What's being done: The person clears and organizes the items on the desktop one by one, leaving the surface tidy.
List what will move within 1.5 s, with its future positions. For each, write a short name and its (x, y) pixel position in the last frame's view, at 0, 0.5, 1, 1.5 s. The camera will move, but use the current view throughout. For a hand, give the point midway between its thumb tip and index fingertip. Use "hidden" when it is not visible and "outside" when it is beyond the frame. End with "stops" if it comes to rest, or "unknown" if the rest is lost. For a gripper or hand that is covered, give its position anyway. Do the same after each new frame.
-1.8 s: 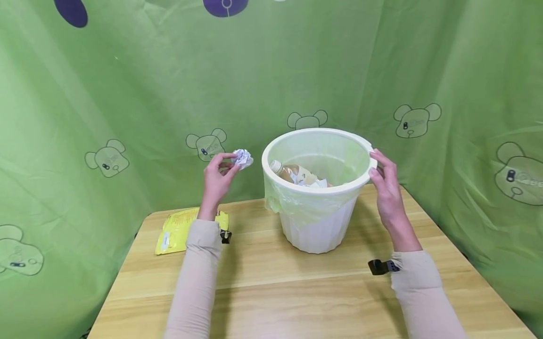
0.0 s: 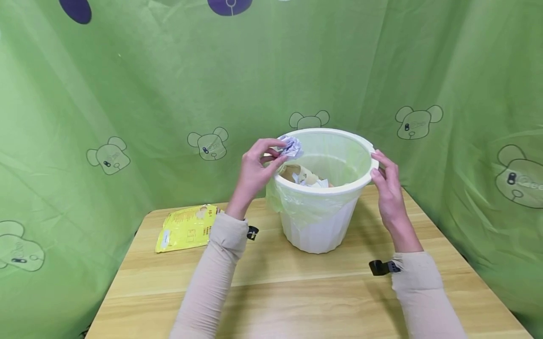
crumpled white paper ball: (291, 147) (302, 153) (341, 175) hidden
left hand: (299, 152) (310, 158) (315, 161) (305, 157)

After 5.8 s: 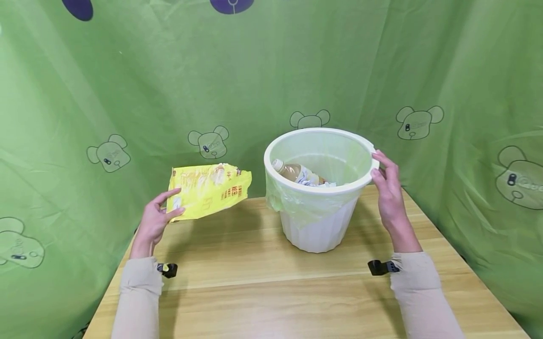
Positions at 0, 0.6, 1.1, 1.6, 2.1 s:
yellow snack bag: (207, 190) (215, 174) (228, 157) (258, 148) (276, 150)
left hand: (197, 199) (201, 184) (213, 168) (240, 156) (261, 155)

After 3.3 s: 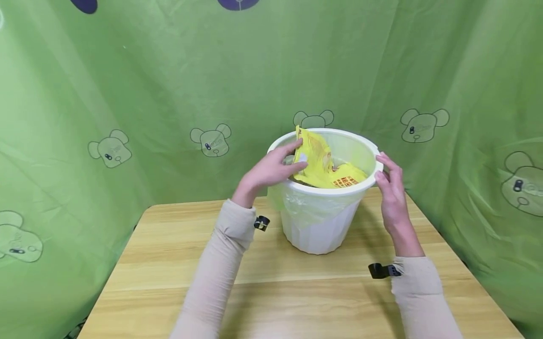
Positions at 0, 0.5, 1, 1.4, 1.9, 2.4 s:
left hand: (318, 151) (306, 157) (307, 163) (309, 160) (308, 156) (306, 153)

